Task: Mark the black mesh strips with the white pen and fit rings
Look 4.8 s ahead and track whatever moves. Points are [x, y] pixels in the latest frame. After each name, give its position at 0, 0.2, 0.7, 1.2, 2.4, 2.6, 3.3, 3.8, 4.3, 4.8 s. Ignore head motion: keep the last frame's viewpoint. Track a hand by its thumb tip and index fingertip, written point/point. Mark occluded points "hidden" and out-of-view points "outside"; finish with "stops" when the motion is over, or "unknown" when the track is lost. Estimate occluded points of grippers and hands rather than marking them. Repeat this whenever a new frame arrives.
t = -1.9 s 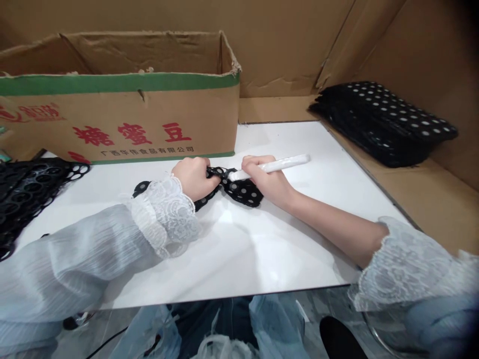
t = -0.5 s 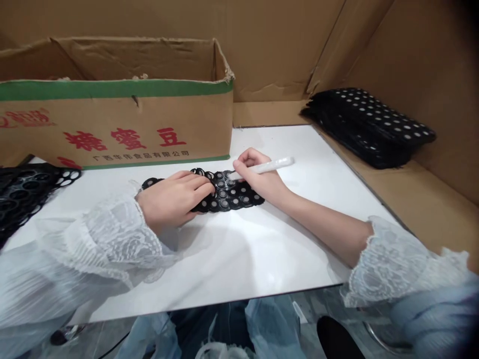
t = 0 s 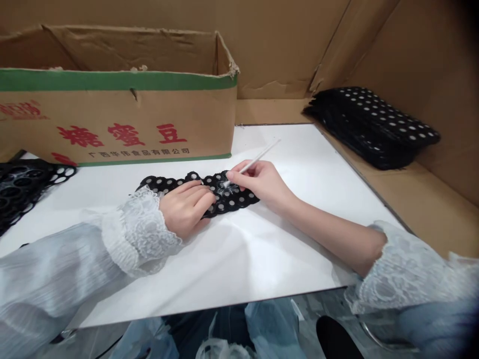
white pen: [252, 163] [250, 166] [245, 170] [246, 168] [247, 169] [247, 170] [242, 172] [244, 169] [249, 175] [246, 167]
black dotted mesh strip: [202, 192] [201, 192] [196, 192] [197, 190] [193, 191] [191, 196] [174, 198] [175, 200] [174, 198] [172, 197]
left hand: [210, 214]/[213, 205] [211, 210]/[211, 204] [216, 208]/[213, 207] [218, 208]/[211, 211] [215, 204]/[211, 201] [196, 208]/[195, 181] [114, 203]/[135, 182] [189, 184]/[194, 173] [197, 180]/[204, 177] [207, 177]/[207, 183]
right hand: [229, 174]/[233, 178] [231, 176]/[235, 179] [234, 189]/[238, 180] [233, 191]/[237, 184] [235, 186]/[235, 181] [235, 185]/[234, 181] [230, 187]/[227, 188] [233, 179]/[229, 177] [229, 175]/[234, 183] [228, 166]/[236, 172]

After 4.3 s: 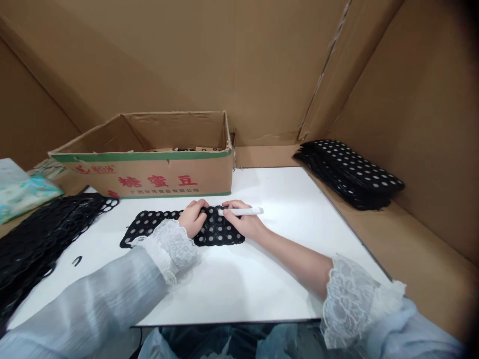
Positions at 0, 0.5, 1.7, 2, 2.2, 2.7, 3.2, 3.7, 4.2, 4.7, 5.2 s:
white pen: [241, 211] [238, 206] [240, 205] [233, 214] [228, 210] [242, 198] [237, 205] [237, 205] [237, 204] [224, 210] [229, 206]
left hand: [203, 213]/[208, 210] [210, 211]/[210, 215] [213, 213]/[210, 220] [211, 218]/[210, 224] [210, 218]/[209, 224] [210, 208]/[208, 214] [212, 222]/[210, 217] [211, 221]/[208, 219] [211, 218]/[208, 219] [212, 220]/[202, 219] [206, 214]/[207, 200]
right hand: [225, 211]/[230, 218] [225, 205]/[231, 209] [232, 197]/[232, 209] [221, 207]/[221, 210] [219, 205]/[220, 207] [234, 193]/[225, 203] [231, 196]/[228, 210] [226, 198]/[225, 212] [227, 197]/[225, 210] [217, 200]/[218, 209] [219, 200]/[218, 208]

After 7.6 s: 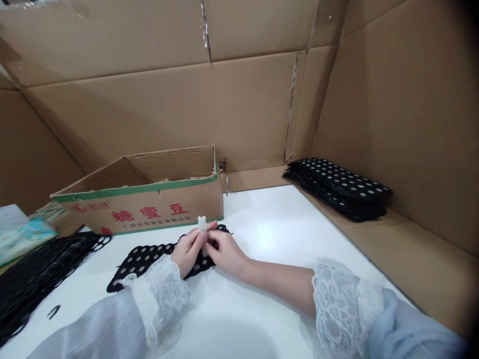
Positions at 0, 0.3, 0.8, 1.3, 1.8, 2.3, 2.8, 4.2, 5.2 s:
white pen: [203, 233] [198, 226] [200, 228] [198, 233] [215, 218] [208, 230] [206, 234] [208, 246] [216, 237]
black dotted mesh strip: [166, 261] [166, 261] [166, 261] [166, 261] [181, 257] [177, 257] [177, 257] [174, 262] [175, 263]
left hand: [203, 231]/[212, 219] [205, 233]/[214, 219] [202, 231]/[212, 218] [203, 226]/[216, 224] [192, 246]/[200, 234] [188, 253]/[194, 247] [180, 247]/[191, 231] [156, 288]/[164, 246] [189, 247]/[192, 246]
right hand: [201, 240]/[203, 249] [202, 239]/[203, 248] [202, 239]/[202, 247] [201, 243]/[200, 250] [210, 229]/[207, 222] [210, 242]/[198, 227] [200, 259]/[196, 239] [210, 253]/[204, 246] [210, 235]/[208, 225]

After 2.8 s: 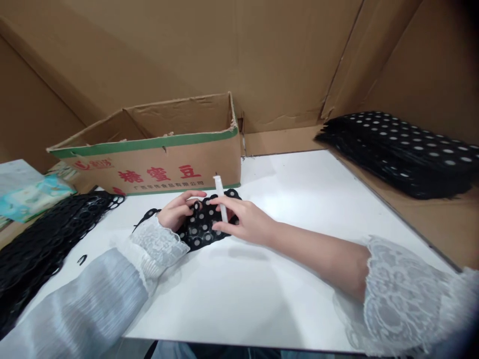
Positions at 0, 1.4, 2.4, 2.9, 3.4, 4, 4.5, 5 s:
white pen: [222, 200] [223, 213] [234, 205] [240, 204] [237, 216] [240, 213] [243, 220] [238, 221]
left hand: [193, 211]/[204, 195] [172, 247]/[177, 209] [203, 212]/[206, 211] [206, 215]/[205, 213] [204, 233]/[203, 216] [207, 235]/[204, 225] [207, 232]/[203, 228] [210, 230]/[210, 225]
right hand: [216, 227]/[210, 204] [226, 220]/[219, 212] [227, 201]/[224, 190] [233, 190]/[231, 205] [218, 209]/[227, 218] [219, 219]/[227, 216] [217, 220]/[228, 223] [217, 217]/[224, 222]

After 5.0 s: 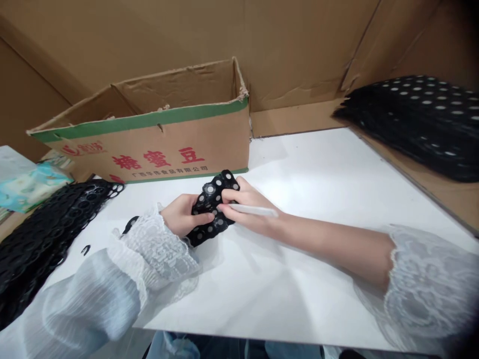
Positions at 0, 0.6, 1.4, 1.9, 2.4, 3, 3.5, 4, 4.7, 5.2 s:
white pen: [249, 209] [252, 194] [252, 204] [243, 206] [253, 195] [289, 200] [295, 191] [291, 186] [268, 185] [284, 172]
black dotted mesh strip: [195, 218] [193, 218] [196, 216] [196, 213] [194, 208] [202, 204] [205, 201] stops
left hand: [218, 219]/[216, 214] [215, 215]/[221, 204] [216, 220]/[217, 201] [214, 215]/[214, 202] [210, 213]/[207, 191] [182, 182]/[187, 170] [237, 186]/[244, 184] [242, 186]/[245, 189] [247, 190]/[247, 191] [242, 180]/[241, 184]
right hand: [224, 206]/[232, 210] [226, 201]/[234, 209] [226, 207]/[232, 212] [224, 201]/[229, 206] [233, 200]/[240, 207] [259, 199]/[265, 211] [266, 183]/[270, 193] [266, 179]/[269, 189] [253, 179]/[257, 184] [259, 170]/[270, 183]

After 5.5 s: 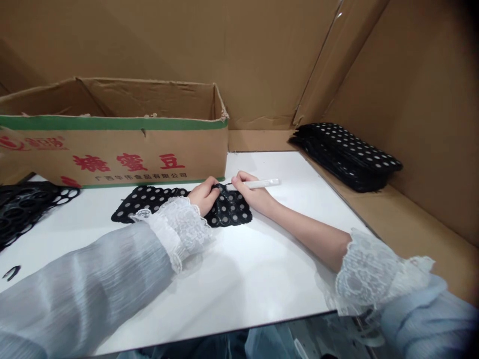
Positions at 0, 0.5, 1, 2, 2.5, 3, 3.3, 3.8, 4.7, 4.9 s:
white pen: [253, 184] [237, 200] [252, 185] [238, 201] [253, 189] [256, 194] [256, 207] [255, 204] [256, 199] [258, 194]
left hand: [219, 188]/[219, 189] [217, 191]/[218, 189] [221, 192]/[218, 189] [222, 198]/[215, 200] [223, 197]/[218, 192] [223, 206]/[220, 202] [224, 206]/[222, 201] [225, 206]/[221, 205] [222, 208]/[218, 205] [217, 207]/[220, 194]
right hand: [234, 177]/[244, 188] [223, 186]/[225, 189] [231, 185]/[243, 193] [225, 190]/[226, 193] [232, 191]/[243, 197] [232, 196]/[244, 199] [232, 203]/[242, 206] [230, 202]/[239, 206] [232, 199]/[244, 202] [235, 196]/[244, 200]

